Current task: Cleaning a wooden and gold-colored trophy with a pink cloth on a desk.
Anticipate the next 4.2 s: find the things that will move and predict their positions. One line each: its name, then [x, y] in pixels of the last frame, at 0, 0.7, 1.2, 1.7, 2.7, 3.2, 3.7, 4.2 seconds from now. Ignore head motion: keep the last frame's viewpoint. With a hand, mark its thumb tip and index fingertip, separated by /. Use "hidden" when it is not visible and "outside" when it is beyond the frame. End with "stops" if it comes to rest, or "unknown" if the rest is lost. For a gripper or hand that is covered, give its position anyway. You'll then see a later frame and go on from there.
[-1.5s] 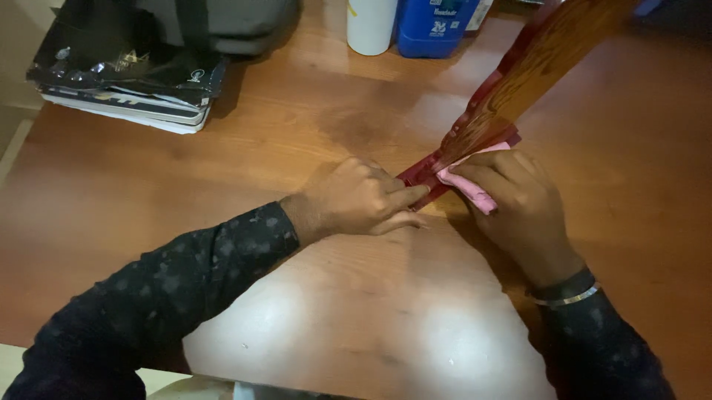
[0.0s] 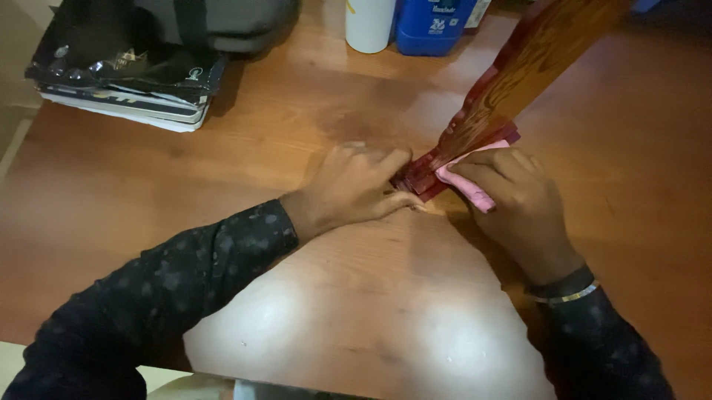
pink cloth: [472, 178] [444, 194] [445, 197] [451, 198] [545, 153] stops
left hand: [419, 207]/[401, 166] [419, 205]/[412, 165] [417, 204]/[409, 168] [420, 206]/[419, 169] [405, 205]/[410, 171] [414, 197]/[393, 173] [417, 191]/[397, 145] [419, 192]/[403, 143]
right hand: [454, 184]/[445, 167] [421, 215]/[420, 185] [424, 218]/[422, 188] [433, 218]/[424, 190] [532, 146]/[538, 139] [533, 158]/[535, 152] [539, 157]/[535, 150] [538, 153]/[532, 159]

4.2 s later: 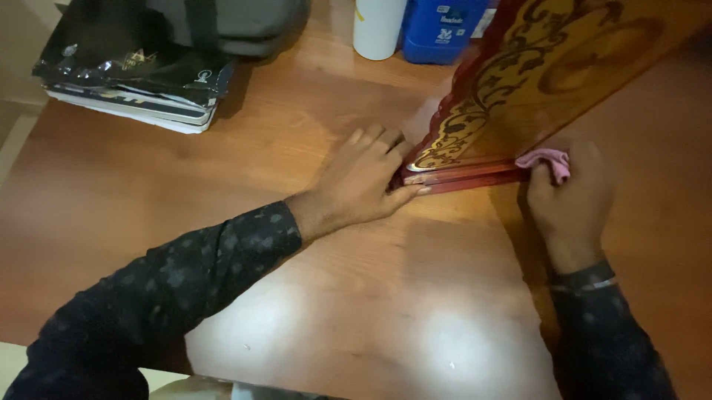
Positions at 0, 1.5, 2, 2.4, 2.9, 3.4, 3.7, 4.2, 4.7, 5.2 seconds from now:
wooden and gold trophy plaque: [521, 89] [504, 88] [506, 89] [506, 87] [503, 87] [522, 98] [517, 97] [515, 93] [519, 99] [515, 105]
pink cloth: [551, 161] [506, 161] [511, 166] [538, 156] [562, 148] [553, 169] [548, 171] [552, 167] [582, 132] outside
left hand: [425, 194]/[409, 146] [414, 193]/[417, 159] [417, 193]/[413, 159] [414, 191]/[415, 160] [413, 191]/[411, 161] [411, 192]/[416, 157] [421, 169]/[397, 186] [421, 156]/[423, 150] [427, 156]/[430, 143] [465, 171]/[454, 154]
right hand: [543, 158]/[537, 164] [484, 168]/[478, 163] [503, 169]/[494, 157] [537, 156]/[528, 149] [560, 153]/[550, 140] [538, 167]/[536, 157] [510, 164]/[513, 165] [516, 176]/[510, 138] [535, 175]/[526, 150] outside

